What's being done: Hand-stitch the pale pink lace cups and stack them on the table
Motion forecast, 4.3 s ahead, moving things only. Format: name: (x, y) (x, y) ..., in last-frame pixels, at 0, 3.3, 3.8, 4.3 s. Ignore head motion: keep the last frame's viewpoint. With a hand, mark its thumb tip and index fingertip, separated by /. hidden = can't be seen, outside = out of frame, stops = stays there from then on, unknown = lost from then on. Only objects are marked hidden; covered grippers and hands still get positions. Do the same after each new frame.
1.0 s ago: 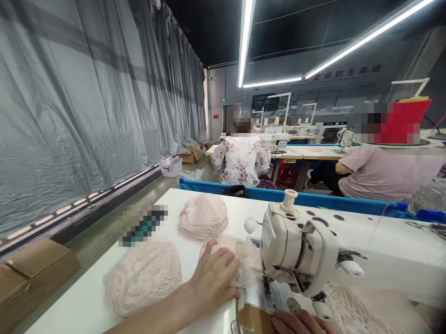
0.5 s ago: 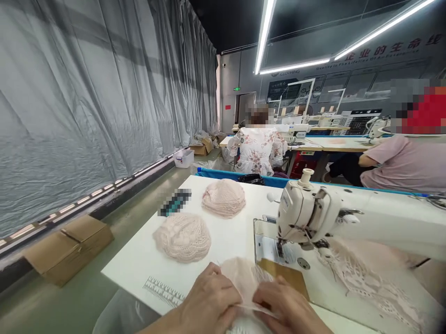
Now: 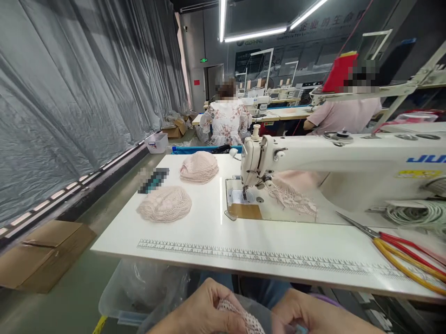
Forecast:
pale pink lace cup with sheer mesh: (244, 318) (247, 329) (248, 331) (251, 333)
left hand: (248, 329)/(247, 325) (245, 329)/outside (245, 324)/outside outside

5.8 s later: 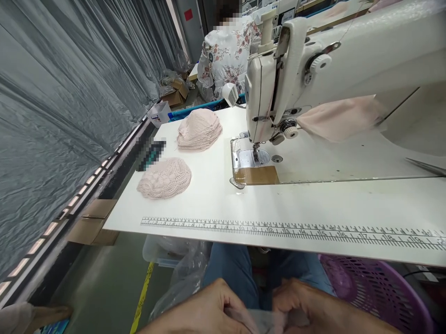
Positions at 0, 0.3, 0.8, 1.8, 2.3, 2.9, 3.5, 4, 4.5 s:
pale pink lace cup with sheer mesh: (258, 324) (261, 333) (262, 331) (249, 298) (249, 300) (226, 296) (221, 296) stops

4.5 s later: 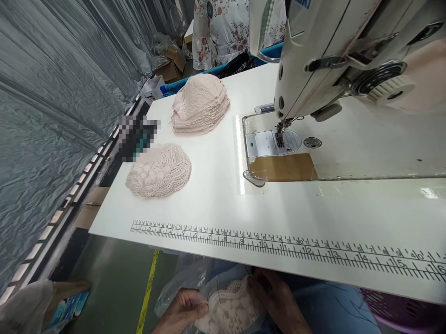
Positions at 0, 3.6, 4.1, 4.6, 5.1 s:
pale pink lace cup with sheer mesh: (229, 302) outside outside outside outside
left hand: (205, 303)/(203, 317) outside/(185, 333) outside outside outside
right hand: (250, 277)/(251, 281) outside/(238, 332) outside/(247, 333) outside outside

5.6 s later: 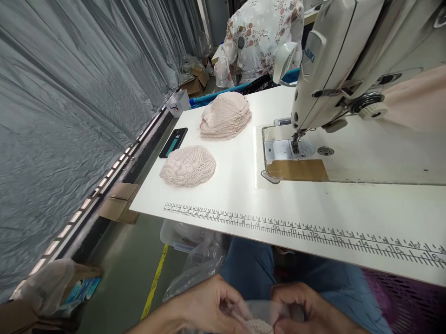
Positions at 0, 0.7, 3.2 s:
pale pink lace cup with sheer mesh: (259, 321) (260, 326) (265, 330)
right hand: (270, 330)/outside outside outside

